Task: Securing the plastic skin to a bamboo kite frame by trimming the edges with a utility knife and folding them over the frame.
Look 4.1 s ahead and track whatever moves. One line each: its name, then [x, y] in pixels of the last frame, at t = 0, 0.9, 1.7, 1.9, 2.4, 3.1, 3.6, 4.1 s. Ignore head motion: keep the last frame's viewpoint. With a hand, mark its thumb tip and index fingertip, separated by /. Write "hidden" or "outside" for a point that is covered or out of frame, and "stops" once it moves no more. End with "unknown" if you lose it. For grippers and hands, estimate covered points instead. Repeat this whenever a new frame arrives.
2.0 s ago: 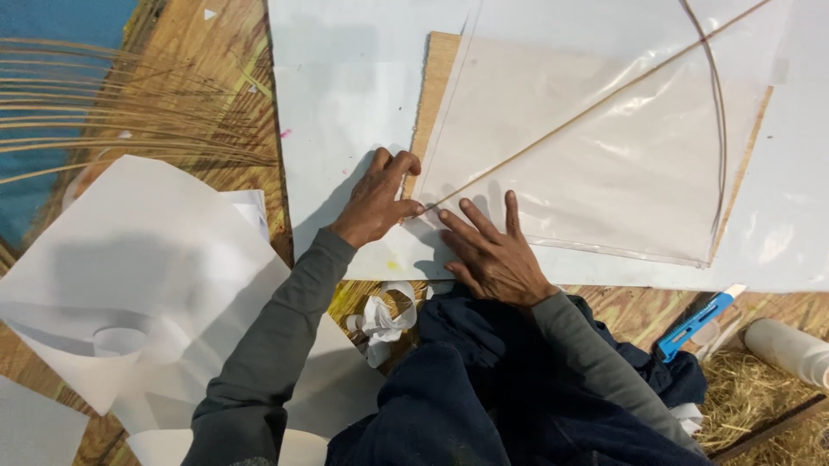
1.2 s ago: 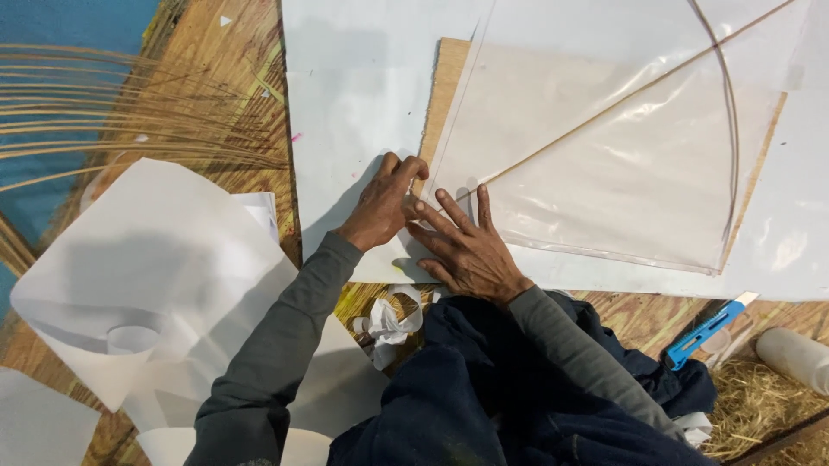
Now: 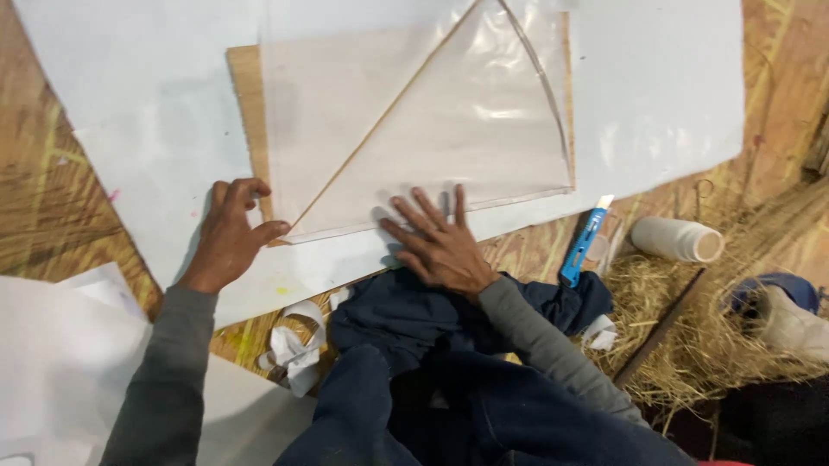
translucent plastic kite with bamboo frame: [421, 71] [452, 57] [447, 57] [449, 56] [449, 55] [425, 66] [444, 51] [445, 34]
left hand: [287, 229]/[264, 191] [296, 221]/[291, 213] [293, 223]/[289, 219] [292, 219]/[291, 218] [299, 224]/[293, 219] [301, 218]/[293, 213] [283, 216]/[275, 217] [276, 217]/[273, 218]
right hand: [397, 253]/[382, 222] [589, 186]/[607, 157] [594, 182]/[603, 160] [593, 183]/[603, 161] [596, 173]/[609, 151] [600, 23]/outside outside outside

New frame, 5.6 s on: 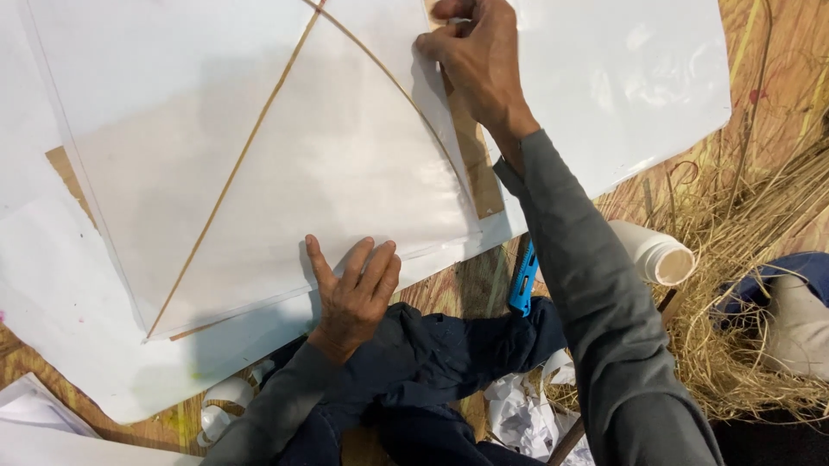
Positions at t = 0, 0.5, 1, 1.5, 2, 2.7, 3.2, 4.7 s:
left hand: [393, 265]/[399, 256] [389, 252]/[390, 250] [388, 248]/[387, 246] [394, 250]/[384, 247] [394, 245]/[380, 247] [389, 247]/[375, 249] [342, 262]/[333, 260] [294, 280]/[279, 284]
right hand: [425, 45]/[436, 16] [470, 228]/[492, 184] [479, 226]/[474, 202] [482, 224]/[478, 198] [478, 216]/[497, 178] [470, 209]/[520, 172] [475, 204]/[529, 171] [474, 203]/[535, 181]

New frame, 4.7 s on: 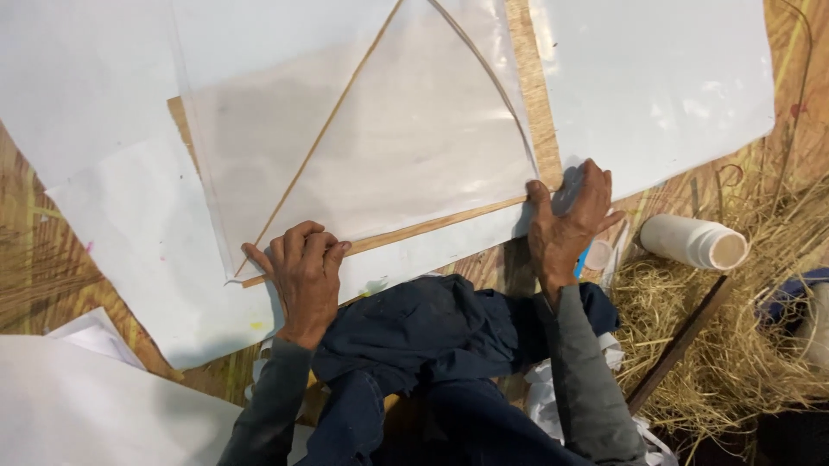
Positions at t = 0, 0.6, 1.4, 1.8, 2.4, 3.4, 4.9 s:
translucent plastic kite with bamboo frame: [350, 85] [351, 83] [353, 86] [357, 81] [375, 71] [378, 74] [369, 72]
left hand: [350, 241]/[335, 243] [341, 239]/[328, 246] [267, 238]/[269, 234] [275, 235]/[277, 231] [360, 254]/[336, 224] [311, 255]/[310, 230] [305, 264]/[284, 237]
right hand: [525, 180]/[586, 161] [418, 207]/[455, 174] [520, 201]/[566, 179] [529, 206]/[566, 181] [400, 259]/[385, 231] [390, 265]/[373, 235] [401, 141]/[407, 88]

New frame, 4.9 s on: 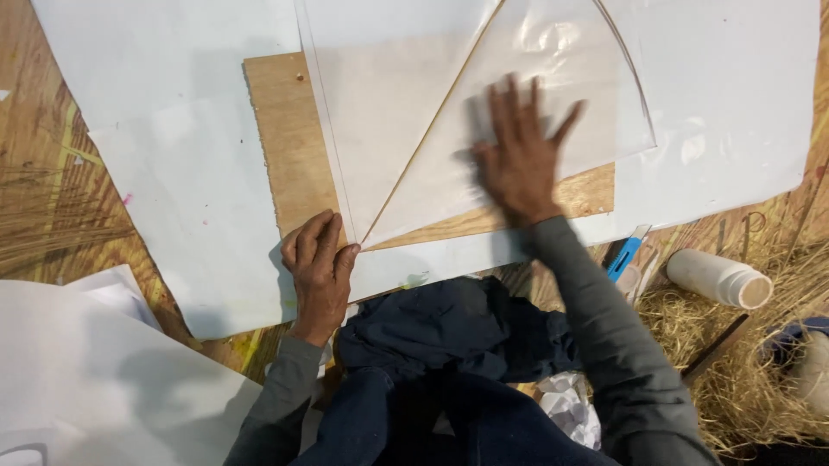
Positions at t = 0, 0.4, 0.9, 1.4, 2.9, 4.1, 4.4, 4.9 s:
translucent plastic kite with bamboo frame: [464, 65] [456, 69] [469, 59] [471, 64] [463, 63] [485, 71] [474, 74] [464, 73]
left hand: [358, 248]/[343, 217] [345, 246]/[342, 215] [288, 268]/[266, 241] [371, 242]/[319, 211] [445, 268]/[413, 215] [450, 275]/[417, 224] [450, 273]/[415, 223] [452, 271]/[422, 224]
right hand: [475, 139]/[490, 87] [484, 126]/[503, 79] [280, 260]/[263, 197] [324, 235]/[313, 174] [422, 182]/[433, 135] [659, 118]/[679, 65] [642, 140]/[653, 97] [525, 150]/[566, 104]

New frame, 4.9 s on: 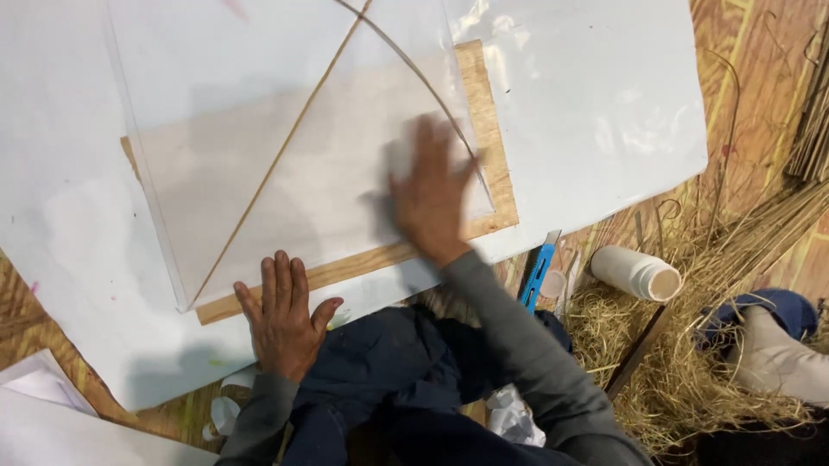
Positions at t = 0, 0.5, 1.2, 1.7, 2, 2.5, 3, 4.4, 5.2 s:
translucent plastic kite with bamboo frame: [304, 109] [304, 111] [306, 108] [305, 119] [310, 116] [311, 113] [372, 113] [304, 123] [260, 105]
left hand: [343, 300]/[300, 259] [335, 297]/[295, 258] [429, 280]/[407, 232] [274, 326]/[225, 288] [220, 322]/[175, 293] [190, 310]/[184, 298] [323, 332]/[332, 331] [244, 261]/[249, 276] [257, 259]/[265, 263]
right hand: [388, 171]/[414, 123] [393, 186]/[400, 131] [424, 165]/[441, 113] [436, 162]/[454, 111] [519, 149]/[528, 110] [517, 290]/[531, 266] [394, 334]/[391, 307] [447, 284]/[460, 248] [471, 224]/[482, 208]

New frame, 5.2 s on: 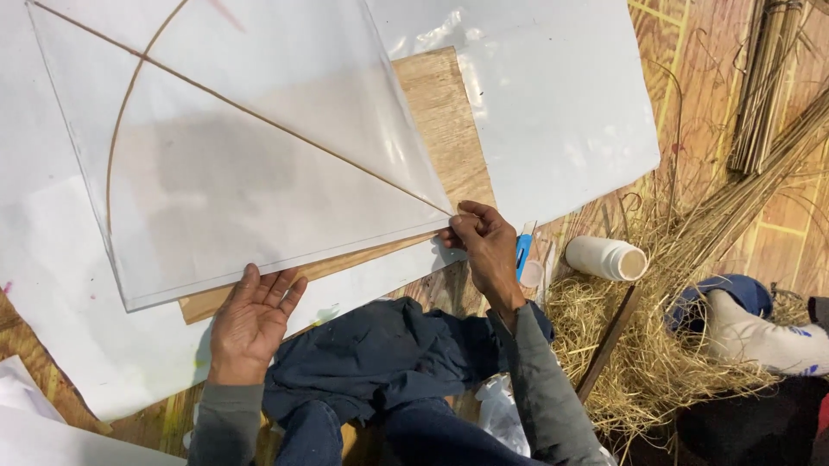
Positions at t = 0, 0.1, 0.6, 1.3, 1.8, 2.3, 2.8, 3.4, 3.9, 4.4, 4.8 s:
translucent plastic kite with bamboo frame: [253, 115] [254, 114] [253, 110] [272, 120] [271, 116] [270, 116] [272, 116] [294, 117] [275, 118] stops
blue utility knife: [521, 258] [521, 258] [521, 258] [521, 265] [501, 246] [478, 240] [465, 254] [523, 267] [514, 266] [515, 305] [515, 305]
left hand: [249, 267]/[257, 270] [250, 266]/[258, 268] [255, 262]/[266, 266] [473, 219]/[476, 212] [471, 201]/[472, 190] [469, 199]/[468, 188] [467, 198]/[468, 188] [450, 212]/[457, 195] [447, 225]/[458, 205] stops
right hand: [456, 221]/[464, 206] [460, 218]/[465, 206] [462, 217]/[469, 201] [500, 280]/[528, 258] [489, 264]/[513, 235] [464, 262]/[491, 229] [449, 280]/[477, 246] [506, 266]/[537, 233] [493, 276]/[522, 248] [484, 206]/[505, 188] [480, 201]/[497, 182]

